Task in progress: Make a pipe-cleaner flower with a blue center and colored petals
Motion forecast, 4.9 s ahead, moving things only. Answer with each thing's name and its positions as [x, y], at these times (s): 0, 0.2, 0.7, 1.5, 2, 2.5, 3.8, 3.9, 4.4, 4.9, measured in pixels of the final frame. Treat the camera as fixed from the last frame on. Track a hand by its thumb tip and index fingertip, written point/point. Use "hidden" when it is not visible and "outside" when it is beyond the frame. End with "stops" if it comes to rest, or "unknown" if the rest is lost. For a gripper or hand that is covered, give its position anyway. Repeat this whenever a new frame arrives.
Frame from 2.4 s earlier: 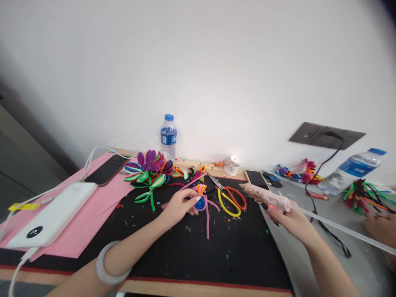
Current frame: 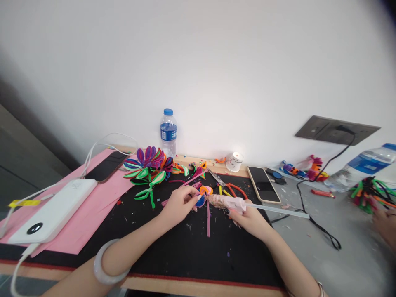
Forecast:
pipe-cleaner flower with blue center: [202, 197] [200, 194] [199, 192] [197, 190] [193, 186] [191, 184] [199, 193] stops
pink hot glue gun: [231, 203] [234, 202] [284, 186] [300, 201] [303, 208] stops
magenta pipe-cleaner petal: hidden hidden hidden hidden [203, 167] [206, 164] [212, 183] stops
left hand: [201, 197]/[199, 198] [200, 194]/[199, 196] [199, 191]/[198, 193] [197, 189]/[197, 191] [193, 185]/[193, 187] [191, 182]/[191, 185] [201, 191]/[196, 193] stops
right hand: [229, 211]/[234, 219] [232, 208]/[232, 212] [276, 192]/[275, 196] [293, 198]/[299, 192] [208, 169]/[206, 168] [210, 162]/[211, 162] [210, 185]/[214, 185] [210, 184]/[215, 185] [210, 186]/[215, 187] [209, 186]/[213, 188]

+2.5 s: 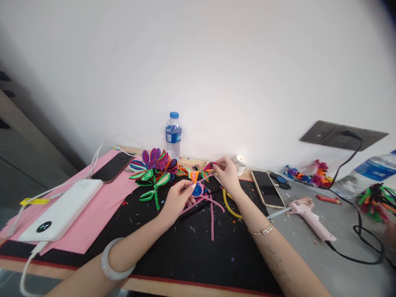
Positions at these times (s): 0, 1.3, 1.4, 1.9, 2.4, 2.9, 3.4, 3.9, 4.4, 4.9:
pipe-cleaner flower with blue center: [196, 186] [203, 196] stops
magenta pipe-cleaner petal: [210, 167] [216, 186] [216, 186] [215, 187] [214, 188] [217, 190] [215, 190] stops
left hand: [196, 185]/[195, 188] [205, 194]/[200, 196] [205, 194]/[201, 196] [206, 194]/[201, 197] [205, 194]/[201, 196] [206, 194]/[202, 197] [207, 195]/[204, 198] [207, 195]/[204, 198] [208, 196]/[204, 198] [209, 199]/[204, 198]
right hand: [215, 165]/[215, 165] [215, 188]/[218, 188] [214, 187]/[219, 189] [214, 189]/[220, 191] [214, 190]/[217, 191] [212, 189]/[216, 198] stops

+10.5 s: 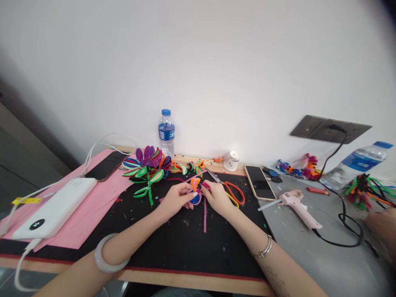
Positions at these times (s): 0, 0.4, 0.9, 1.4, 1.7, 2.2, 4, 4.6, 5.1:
pipe-cleaner flower with blue center: [196, 194] [196, 194] [196, 194] [196, 194] [196, 194] [196, 194] [195, 187] stops
pink hot glue gun: [297, 205] [297, 205] [297, 205] [297, 205] [297, 205] [297, 205] hidden [226, 192] [225, 195]
magenta pipe-cleaner petal: [205, 186] [205, 187] [206, 187] [205, 186] [206, 186] [206, 186] [200, 178] [199, 176] [201, 179]

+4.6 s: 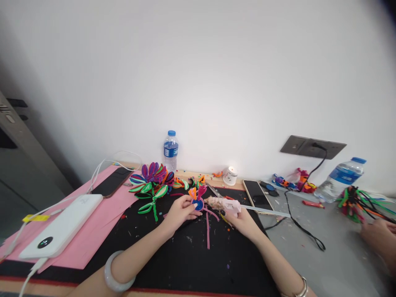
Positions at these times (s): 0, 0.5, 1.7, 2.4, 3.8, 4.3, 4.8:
pipe-cleaner flower with blue center: [197, 200] [199, 202] [198, 201] [198, 200] [192, 193] stops
pink hot glue gun: [227, 205] [226, 208] [225, 208] [224, 210] hidden [286, 210] [286, 210]
magenta pipe-cleaner petal: [202, 191] [204, 193] [203, 192] [203, 192] [194, 183] stops
left hand: [200, 204]/[196, 202] [201, 205]/[197, 204] [200, 204]/[195, 203] [198, 204]/[195, 202] [192, 196]/[189, 194] stops

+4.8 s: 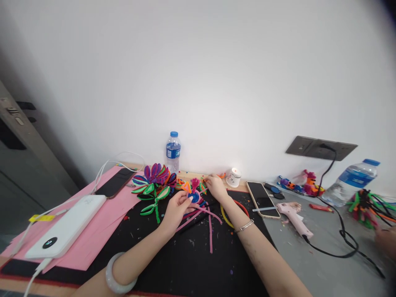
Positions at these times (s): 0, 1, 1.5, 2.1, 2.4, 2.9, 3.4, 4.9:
pipe-cleaner flower with blue center: [194, 194] [198, 200] [200, 204] stops
magenta pipe-cleaner petal: [195, 184] [200, 190] [203, 194] [204, 195] stops
orange pipe-cleaner petal: [205, 181] [215, 199] stops
left hand: [195, 196]/[191, 196] [199, 203]/[197, 202] [202, 207]/[201, 203] [204, 209]/[203, 206] stops
right hand: [209, 182]/[205, 181] [216, 199]/[215, 198] [214, 201]/[216, 202] [214, 201]/[215, 203] [214, 202]/[215, 203] [213, 203]/[213, 203] [213, 204]/[213, 206] [211, 205]/[208, 204]

